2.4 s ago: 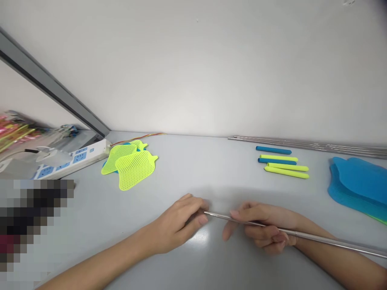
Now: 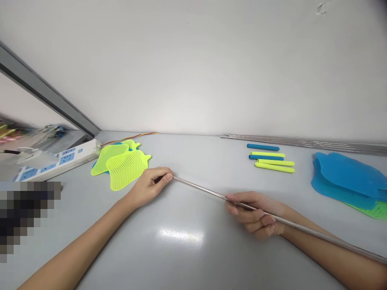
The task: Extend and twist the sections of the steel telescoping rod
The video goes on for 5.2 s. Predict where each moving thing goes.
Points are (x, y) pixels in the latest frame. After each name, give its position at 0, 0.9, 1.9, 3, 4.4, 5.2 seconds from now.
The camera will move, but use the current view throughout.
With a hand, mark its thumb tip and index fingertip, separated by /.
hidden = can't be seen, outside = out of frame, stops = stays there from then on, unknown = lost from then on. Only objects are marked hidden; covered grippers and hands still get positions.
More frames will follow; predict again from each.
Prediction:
steel telescoping rod: (279, 219) (287, 221) (287, 222) (287, 223) (288, 180) (287, 192)
left hand: (172, 177)/(171, 184) (176, 192)/(168, 203) (182, 205)/(171, 217) (183, 197)/(191, 199) (177, 182)/(177, 195) (179, 188)/(177, 200)
right hand: (230, 196)/(235, 211) (233, 204)/(247, 215) (234, 211)/(246, 224) (231, 205)/(238, 223) (239, 195)/(238, 178) (241, 178)/(226, 185)

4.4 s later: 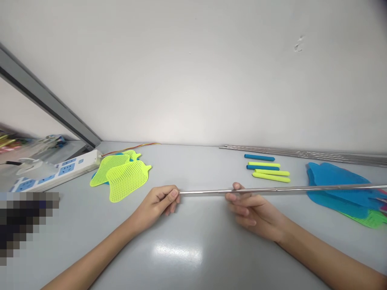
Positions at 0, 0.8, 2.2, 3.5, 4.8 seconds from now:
steel telescoping rod: (283, 189) (283, 201) (278, 194) (287, 199) (338, 206)
left hand: (178, 192)/(178, 205) (180, 198)/(177, 211) (180, 199)/(178, 209) (181, 204)/(172, 214) (220, 209)/(209, 223)
right hand: (238, 204)/(236, 188) (240, 187)/(226, 195) (242, 181)/(227, 193) (240, 187)/(237, 209) (259, 190)/(259, 214)

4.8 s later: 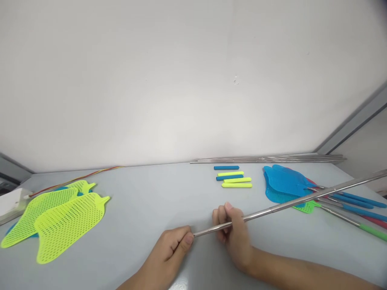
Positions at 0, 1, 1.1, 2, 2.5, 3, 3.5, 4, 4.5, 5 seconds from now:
steel telescoping rod: (284, 206) (281, 196) (281, 196) (280, 196) (277, 193) (280, 195) (281, 196) (281, 196) (280, 196) (287, 199)
left hand: (192, 235)/(182, 255) (192, 233)/(183, 254) (193, 234)/(183, 255) (193, 232)/(193, 251) (194, 240)/(189, 255) (193, 235)/(188, 251) (193, 235)/(188, 251) (193, 235)/(189, 251) (191, 235)/(185, 254) (189, 242)/(181, 261)
right hand: (227, 204)/(229, 230) (220, 202)/(219, 233) (220, 202)/(219, 233) (223, 201)/(227, 227) (223, 200)/(227, 226) (223, 201)/(226, 226) (222, 201)/(226, 227) (222, 201)/(225, 228) (221, 201)/(224, 227) (216, 208)/(224, 240)

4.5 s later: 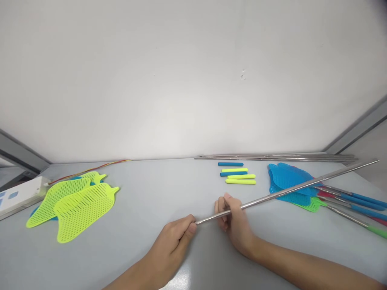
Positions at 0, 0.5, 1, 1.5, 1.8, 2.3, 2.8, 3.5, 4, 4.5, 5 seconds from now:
steel telescoping rod: (284, 193) (292, 196) (298, 220) (294, 239) (295, 254) (289, 255) (283, 219) (283, 207) (283, 213) (264, 219) (257, 215)
left hand: (195, 226)/(189, 243) (193, 232)/(185, 249) (201, 261)/(209, 279) (202, 260)/(214, 282) (202, 250)/(211, 271) (190, 227)/(193, 241) (182, 210)/(176, 226) (189, 230)/(185, 237) (187, 237)/(183, 246) (190, 238)/(183, 247) (191, 236)/(184, 244)
right hand: (225, 196)/(227, 220) (219, 202)/(226, 233) (208, 233)/(217, 278) (205, 240)/(213, 282) (204, 236)/(212, 270) (205, 225)/(215, 251) (222, 202)/(228, 230) (228, 200)/(235, 227) (229, 208)/(235, 241) (226, 209)/(232, 242) (225, 204)/(230, 233)

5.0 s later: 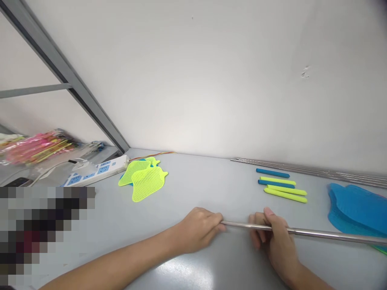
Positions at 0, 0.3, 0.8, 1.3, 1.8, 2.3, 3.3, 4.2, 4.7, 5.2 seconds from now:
steel telescoping rod: (305, 232) (311, 233) (312, 240) (313, 236) (315, 231) (318, 231) (320, 231) (321, 246) (319, 232) (312, 226)
left hand: (224, 227)/(216, 232) (223, 225)/(214, 232) (221, 224)/(211, 231) (223, 220)/(213, 228) (224, 219)/(214, 229) (226, 220)/(217, 229) (224, 218)/(214, 227) (216, 199)/(218, 207) (207, 190)/(206, 198) (208, 192)/(202, 199)
right hand: (263, 209)/(266, 240) (263, 209)/(265, 240) (260, 211)/(263, 244) (261, 209)/(263, 240) (260, 207)/(263, 237) (260, 207)/(263, 236) (258, 206)/(261, 235) (252, 207)/(261, 238) (270, 204)/(276, 232) (268, 201)/(272, 227)

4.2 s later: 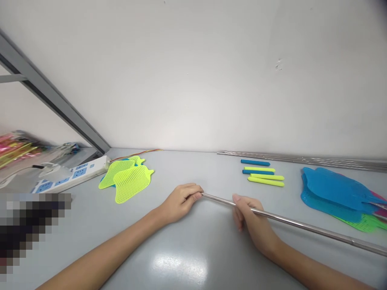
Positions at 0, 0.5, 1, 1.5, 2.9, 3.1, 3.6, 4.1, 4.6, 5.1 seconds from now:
steel telescoping rod: (291, 222) (290, 211) (285, 207) (284, 208) (288, 201) (287, 203) (288, 206) (288, 206) (289, 206) (291, 211)
left hand: (201, 193)/(204, 200) (192, 185)/(193, 192) (194, 187)/(188, 194) (194, 186)/(189, 193) (200, 202)/(194, 207) (201, 202)/(194, 208) (201, 202)/(195, 209) (202, 204)/(195, 213) (202, 205)/(191, 217) (203, 206)/(188, 219)
right hand: (234, 197)/(243, 223) (251, 191)/(256, 216) (249, 189)/(253, 212) (249, 189)/(251, 212) (258, 189)/(260, 211) (258, 191)/(260, 213) (258, 191)/(257, 216) (258, 193)/(260, 217) (256, 195)/(258, 218) (257, 197)/(258, 223)

